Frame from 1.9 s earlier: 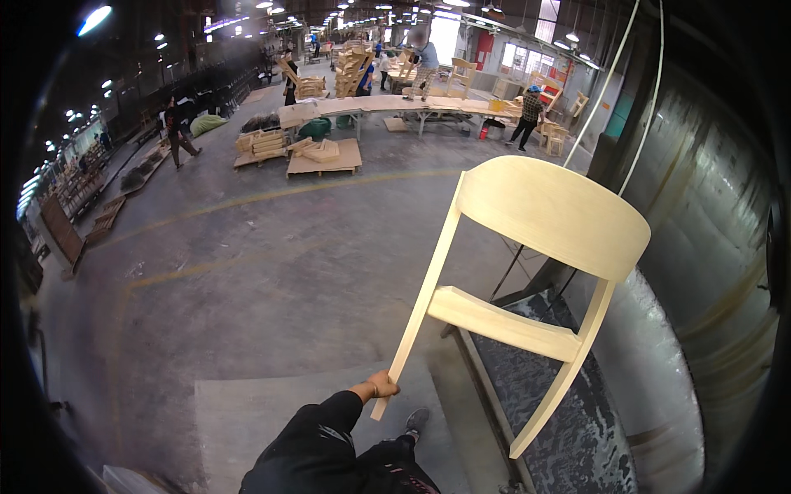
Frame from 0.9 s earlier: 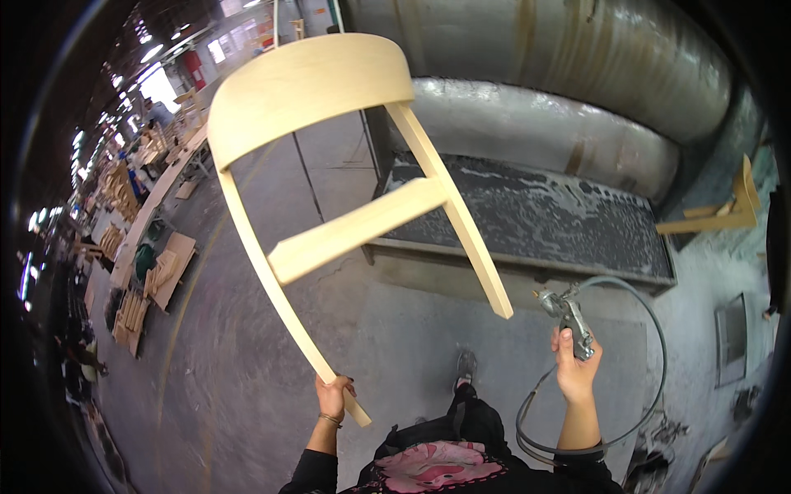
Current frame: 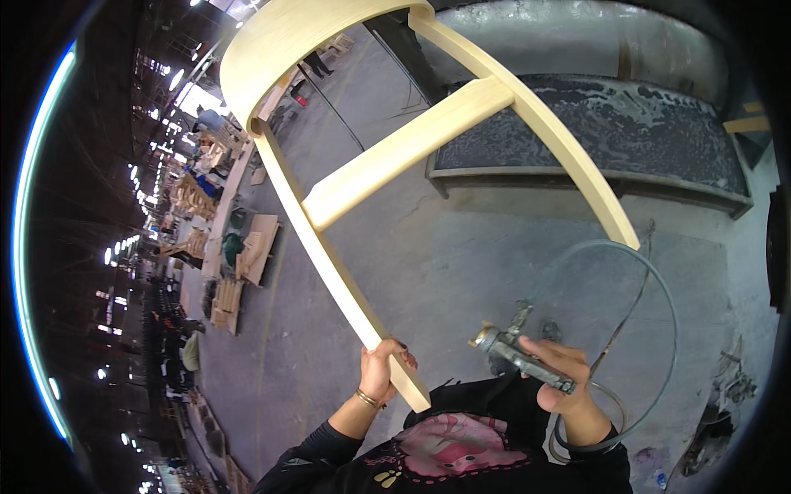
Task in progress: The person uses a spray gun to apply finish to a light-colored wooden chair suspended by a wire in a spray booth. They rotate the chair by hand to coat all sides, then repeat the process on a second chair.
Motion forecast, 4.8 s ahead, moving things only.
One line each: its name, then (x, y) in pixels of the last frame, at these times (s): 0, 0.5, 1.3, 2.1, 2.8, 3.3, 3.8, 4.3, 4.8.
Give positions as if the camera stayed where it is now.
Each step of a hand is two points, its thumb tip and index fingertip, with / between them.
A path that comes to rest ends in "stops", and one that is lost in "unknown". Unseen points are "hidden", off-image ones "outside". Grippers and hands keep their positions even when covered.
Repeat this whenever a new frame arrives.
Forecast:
light wooden chair frame: (383, 111) (393, 110) (389, 111) (366, 113) (378, 96) (396, 81) (408, 76) (411, 78) (420, 75)
metal spray gun with hose: (517, 353) (609, 290) (532, 191) (389, 265) (478, 287) (530, 121) (505, 48) (490, 41) (545, 9)
left hand: (397, 344)/(398, 349) (389, 350)/(394, 351) (388, 355)/(389, 355) (392, 350)/(393, 356) (402, 299)/(395, 294) (417, 259)/(409, 252) (436, 233)/(426, 229) (438, 231)/(431, 228) (427, 211)/(421, 210)
right hand: (539, 407)/(529, 336) (616, 330)/(609, 279) (511, 232)/(543, 174) (385, 315)/(401, 237) (479, 333)/(503, 262) (530, 135)/(540, 124) (521, 48)/(521, 49) (533, 31)/(505, 30) (586, 2)/(560, 4)

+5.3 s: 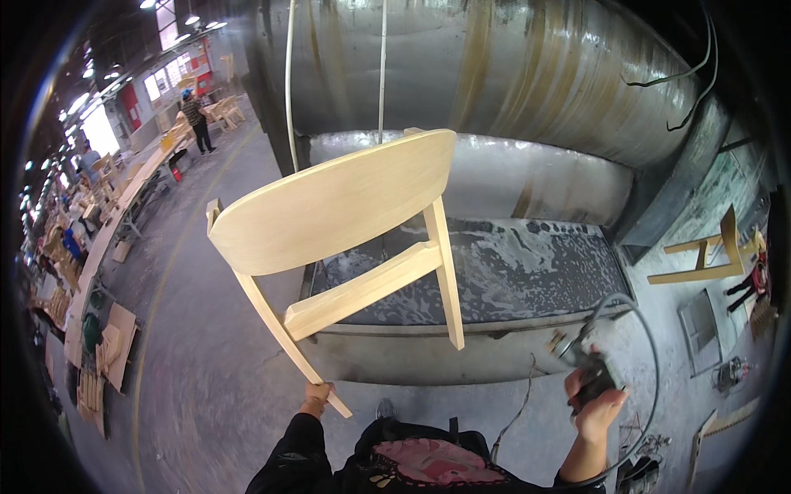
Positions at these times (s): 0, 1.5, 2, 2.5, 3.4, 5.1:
light wooden chair frame: (352, 241) hidden hidden (467, 223) (496, 219) hidden
metal spray gun with hose: (583, 364) (573, 398) (618, 390) (649, 354) (609, 375) (612, 331)
two-pronged wire hanger: (336, 86) hidden hidden (466, 69) (454, 76) hidden
right hand: (624, 394)/(590, 346) (572, 395)/(569, 397) (619, 388)/(612, 393) (661, 361)/(637, 370) (624, 371)/(606, 390) (617, 335)/(608, 337)

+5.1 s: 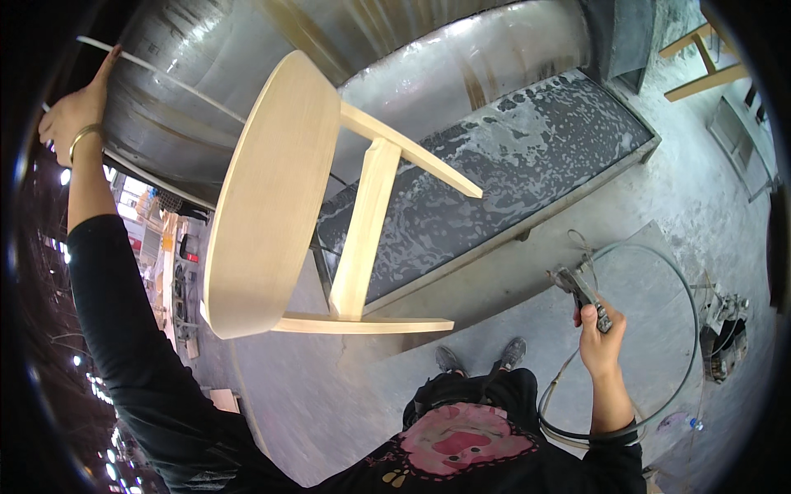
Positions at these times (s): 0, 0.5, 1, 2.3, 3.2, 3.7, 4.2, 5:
light wooden chair frame: hidden (322, 218) (330, 231) (365, 203) (363, 149) (373, 148) (376, 154) (372, 168)
metal spray gun with hose: (578, 290) (539, 249) (583, 310) (596, 314) (599, 327) (636, 351) (597, 328) (544, 344)
two-pronged wire hanger: hidden (147, 129) (150, 134) (212, 128) (247, 120) (269, 93) (290, 80) (315, 83)
right hand: (579, 306)/(581, 292) (525, 260)/(540, 243) (604, 335)/(584, 304) (600, 316)/(590, 338) (602, 331)/(591, 334) (639, 378)/(632, 341) (594, 348)/(595, 322) (533, 361)/(542, 334)

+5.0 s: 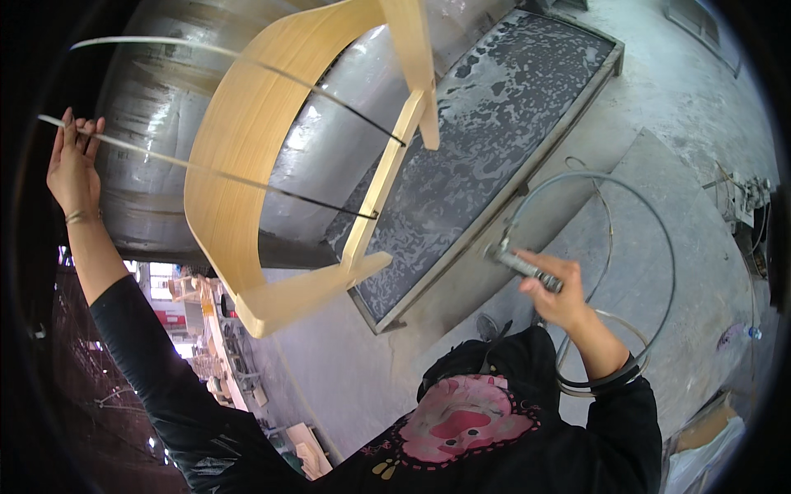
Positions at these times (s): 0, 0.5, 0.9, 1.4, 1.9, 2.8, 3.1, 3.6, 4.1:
light wooden chair frame: (309, 161) (315, 152) (323, 131) (317, 155) stops
metal spray gun with hose: (522, 264) (486, 291) (576, 339) (700, 256) (522, 178) (404, 402) outside (455, 435) (525, 397)
two-pronged wire hanger: (229, 117) (237, 118) (234, 101) (178, 122) stops
left hand: (72, 123)/(77, 112) (72, 115)/(79, 106) (67, 100)/(73, 81) (96, 248)/(79, 223) (329, 321)/(323, 314) (365, 348)/(368, 348) (403, 407)/(405, 404) (418, 374)/(425, 368) (448, 492)/(479, 481)
right hand: (513, 285)/(519, 255) (478, 301)/(489, 285) (600, 466)/(595, 305) (684, 327)/(687, 244) (512, 178)/(536, 196) (388, 410)/(417, 390) outside (432, 441)/(468, 430) (513, 407)/(528, 400)

